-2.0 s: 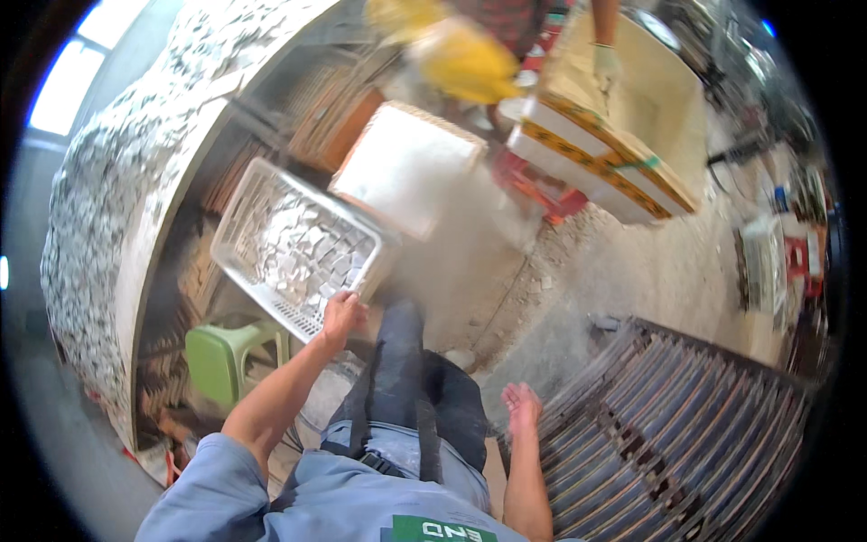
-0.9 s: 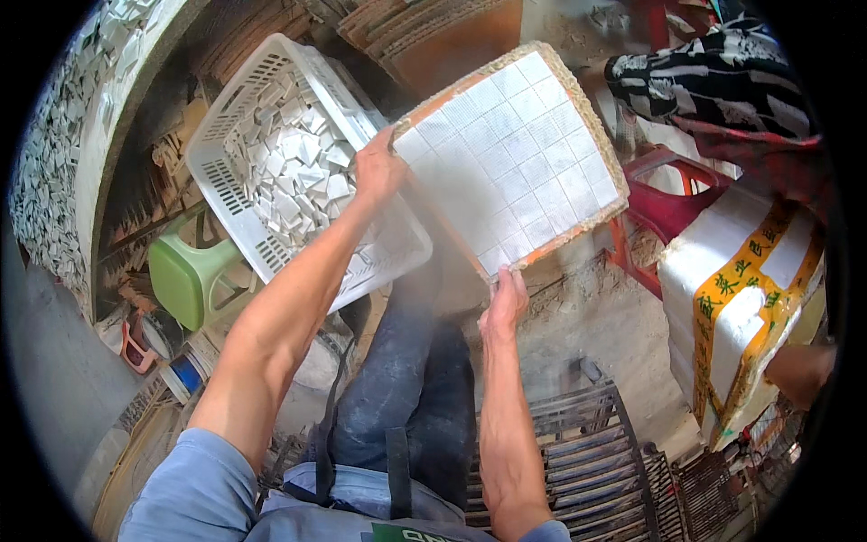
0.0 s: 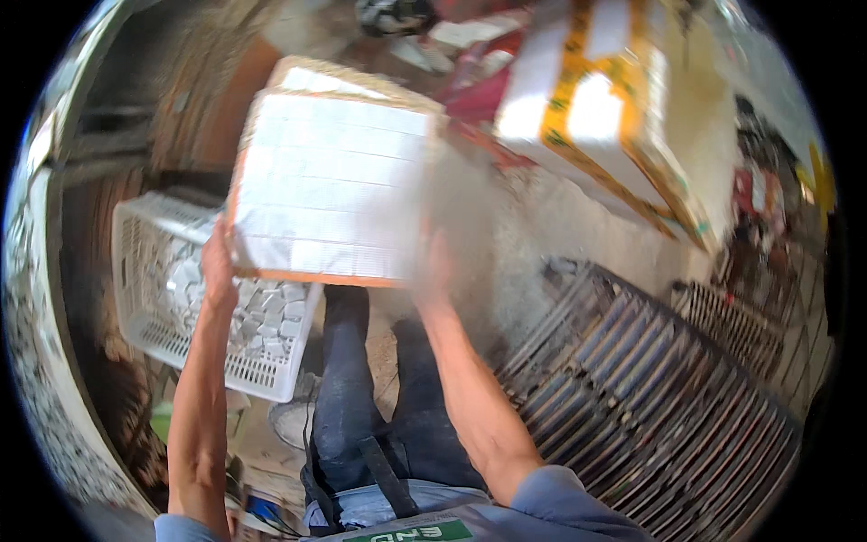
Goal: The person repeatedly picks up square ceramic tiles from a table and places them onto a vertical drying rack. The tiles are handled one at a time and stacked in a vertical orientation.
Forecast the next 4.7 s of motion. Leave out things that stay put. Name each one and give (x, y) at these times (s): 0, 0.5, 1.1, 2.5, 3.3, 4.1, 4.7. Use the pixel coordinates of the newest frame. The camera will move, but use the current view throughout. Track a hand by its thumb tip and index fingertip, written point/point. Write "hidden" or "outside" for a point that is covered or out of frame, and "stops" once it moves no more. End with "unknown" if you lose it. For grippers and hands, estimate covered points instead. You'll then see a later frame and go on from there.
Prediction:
square tray of white mosaic tiles: (333, 187) (480, 354) (581, 340) (592, 315) (598, 318) hidden hidden
left hand: (218, 219)/(235, 228) (296, 334)/(292, 323) (553, 266)/(523, 269) (613, 272)/(606, 268) (608, 277)/(603, 284) (530, 291)/(519, 292) (420, 369)/(417, 373)
right hand: (443, 231)/(417, 238) (485, 372)/(465, 381) (509, 388)/(502, 374) (556, 356)/(553, 349) (553, 357)/(550, 349) (524, 344)/(518, 335) (519, 407)/(510, 403)

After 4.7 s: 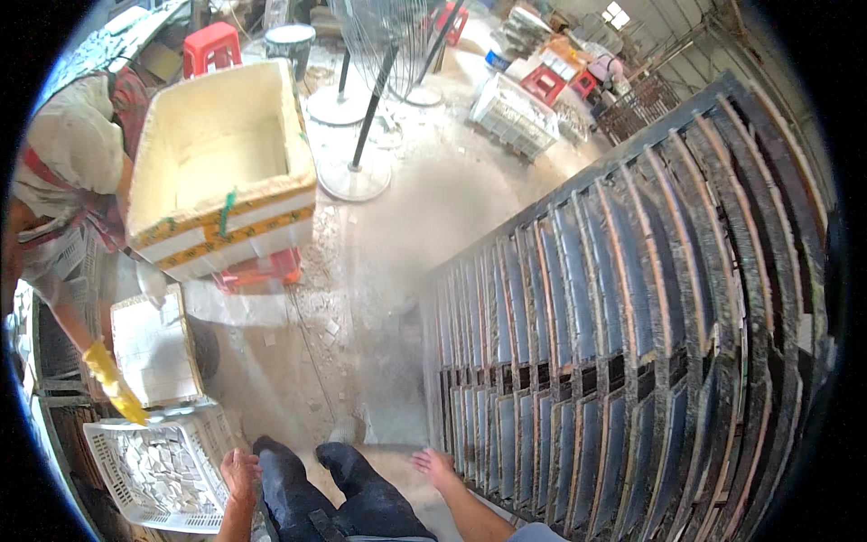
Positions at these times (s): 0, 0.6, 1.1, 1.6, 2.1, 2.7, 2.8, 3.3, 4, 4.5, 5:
square tray of white mosaic tiles: (153, 348) (153, 348) (153, 348) (153, 348) (153, 348) (153, 350) (156, 349) (149, 354) (152, 356) (266, 426) (370, 434)
left hand: (238, 449)/(246, 455) (172, 474)/(181, 473) (186, 518)/(193, 515) (197, 520)/(202, 515) (170, 502)/(170, 497) (134, 399)/(128, 394) (140, 394)/(134, 391) (128, 397)/(125, 400) (105, 393)/(116, 396) (186, 434)/(197, 442) (310, 404)/(302, 415)
right hand: (427, 449)/(420, 451) (391, 458)/(391, 456) (381, 421)/(380, 419) (345, 393)/(344, 394) (304, 407)/(309, 404) (201, 366)/(209, 366) (204, 365)/(211, 366) (199, 356)/(210, 359) (216, 364)/(212, 377) (343, 466)/(331, 472) (400, 502)/(392, 492)

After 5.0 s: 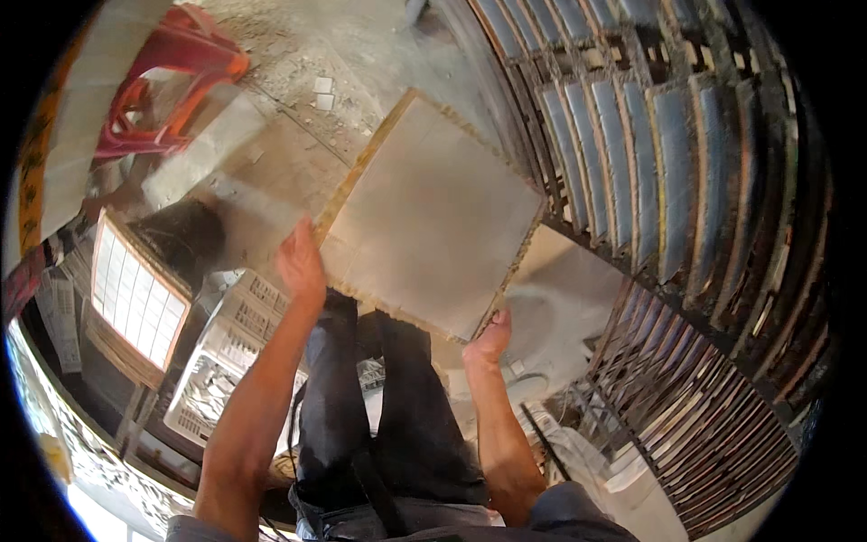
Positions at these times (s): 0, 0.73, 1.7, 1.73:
square tray of white mosaic tiles: (427, 217) (485, 181) (532, 171) (534, 168)
left hand: (306, 217)/(310, 238) (411, 122)/(398, 144) (480, 96)/(484, 114) (482, 95)/(485, 113)
right hand: (507, 305)/(492, 290) (529, 273)/(515, 262) (542, 252)/(531, 241) (543, 251)/(532, 240)

